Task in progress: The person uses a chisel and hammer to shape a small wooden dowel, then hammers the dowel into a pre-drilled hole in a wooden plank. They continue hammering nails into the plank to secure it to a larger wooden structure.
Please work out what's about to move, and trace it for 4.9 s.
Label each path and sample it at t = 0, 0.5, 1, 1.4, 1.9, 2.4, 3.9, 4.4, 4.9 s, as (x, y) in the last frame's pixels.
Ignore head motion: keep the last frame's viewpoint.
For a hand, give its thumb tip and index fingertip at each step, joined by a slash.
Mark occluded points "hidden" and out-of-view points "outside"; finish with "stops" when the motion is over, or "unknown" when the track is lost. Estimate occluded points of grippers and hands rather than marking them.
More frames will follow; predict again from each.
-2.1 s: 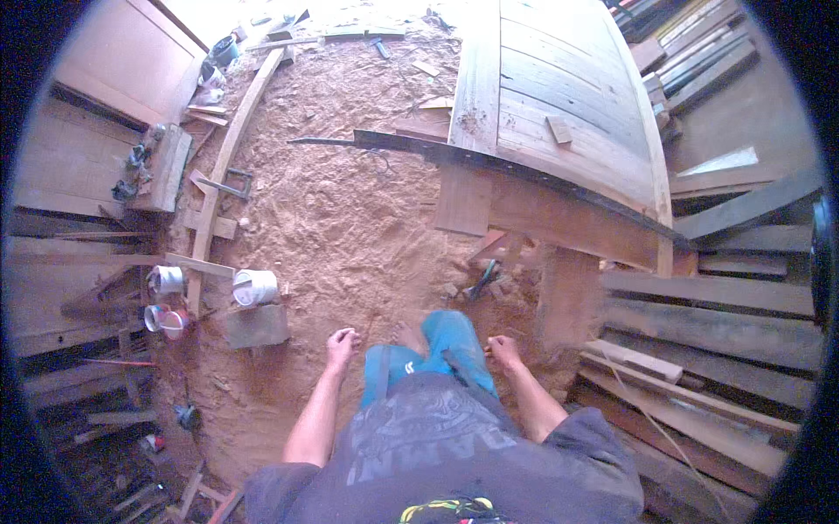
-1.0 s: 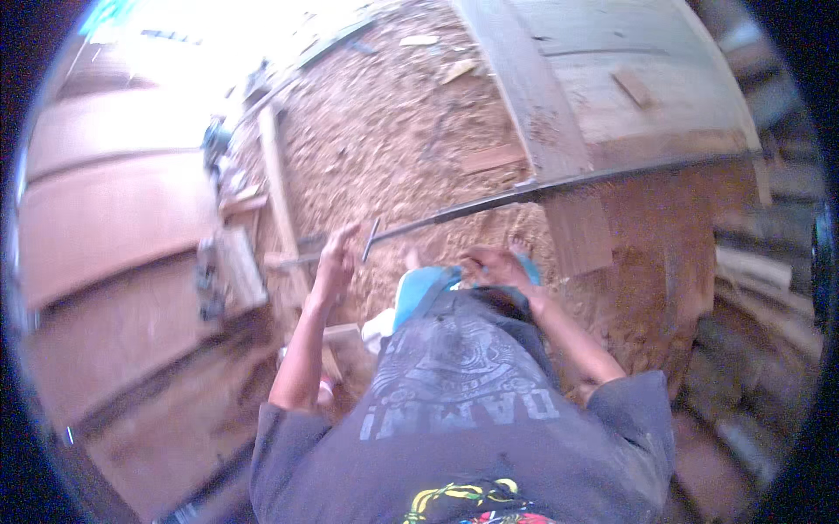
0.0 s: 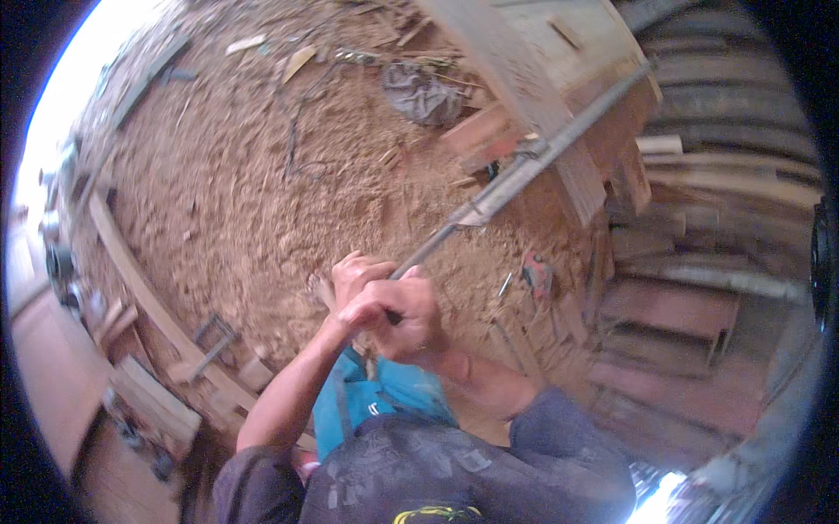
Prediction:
long metal bar clamp: (518, 177) (527, 153) (521, 121) (527, 119) (519, 126) (559, 119) stops
small rectangular wooden block: (565, 33) (565, 33) (565, 33) (565, 33) (565, 33) (565, 33) (638, 65) (611, 144) (611, 146)
left hand: (412, 277)/(393, 285) (387, 259)/(405, 269) (403, 286)/(381, 234) (404, 270)/(377, 240) (314, 224)/(354, 242) (312, 278)/(273, 245) (340, 286)/(375, 290) (246, 272)/(269, 254) (233, 336)/(239, 306)
right hand: (342, 319)/(357, 321) (282, 237)/(305, 232) (458, 282)/(455, 277) (519, 337)/(516, 345) (503, 299)/(499, 309) (544, 250)/(536, 259) (630, 72)/(638, 66) (604, 153)/(612, 147) (604, 154)/(612, 147)

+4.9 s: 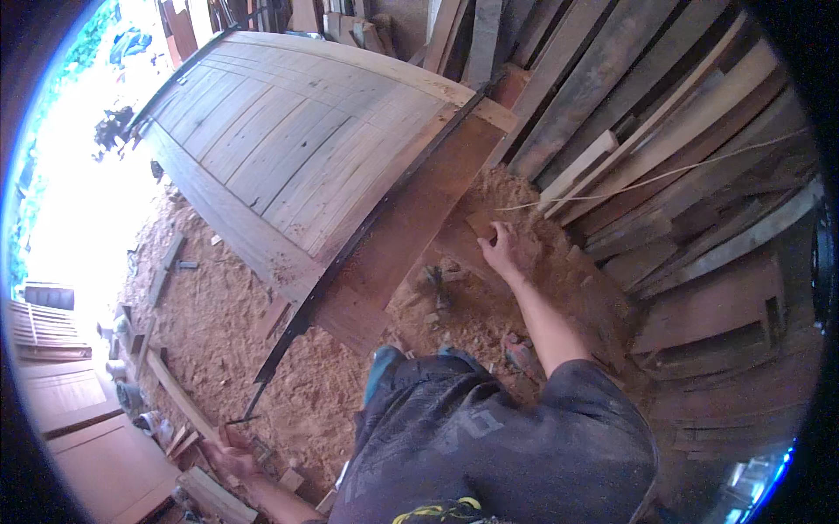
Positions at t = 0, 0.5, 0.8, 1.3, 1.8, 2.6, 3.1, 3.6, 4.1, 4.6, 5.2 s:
long metal bar clamp: (361, 233) (361, 233) (361, 233) (418, 162) (417, 169) (398, 182) (364, 233) (371, 232) (392, 241) stops
small rectangular wooden block: (481, 228) (491, 212) stops
left hand: (211, 436)/(218, 422) (205, 358)/(192, 357) (335, 245)/(320, 228) (362, 235)/(355, 228) (359, 240)/(356, 239) (368, 218)/(362, 217) (358, 252)/(337, 237) (307, 322)/(303, 325) (312, 304)/(316, 313) (296, 309)/(295, 319) (402, 361)/(390, 350)
right hand: (479, 239)/(491, 224) (503, 236)/(518, 223) (518, 197)/(527, 194) (499, 115)/(502, 118) (483, 121)/(474, 125) (497, 226)/(500, 211) (505, 226)/(509, 208) (503, 230)/(509, 204) (504, 228)/(507, 202) (499, 231)/(504, 209) (504, 225)/(513, 200)

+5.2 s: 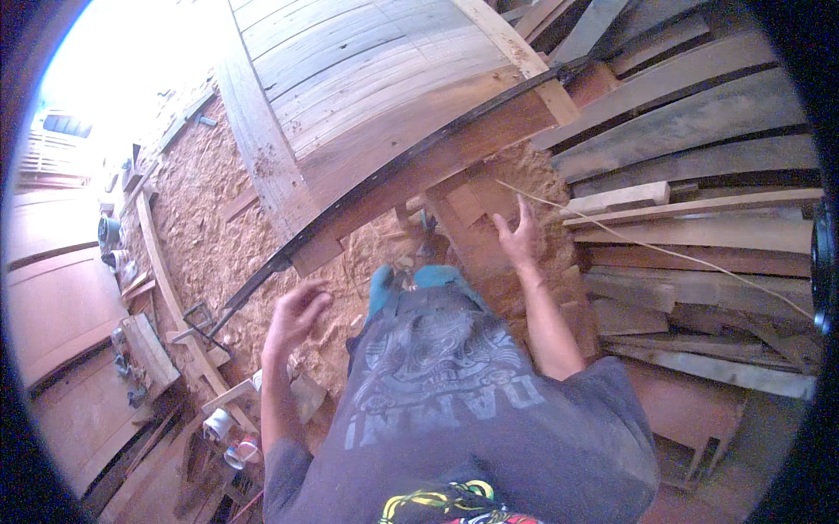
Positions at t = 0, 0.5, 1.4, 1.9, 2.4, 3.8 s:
long metal bar clamp: (400, 160) (423, 149) (523, 232) (614, 327) (661, 351) (647, 223)
left hand: (329, 299)/(325, 283) (280, 288)/(268, 278) (350, 343)/(347, 324) (429, 313)/(434, 295) (440, 298)/(439, 293) (417, 289)/(416, 292)
right hand: (498, 213)/(521, 193) (433, 170)/(434, 169) (602, 181)/(578, 187) (721, 305)/(702, 308) (710, 346)/(700, 357) (559, 263)/(558, 262)

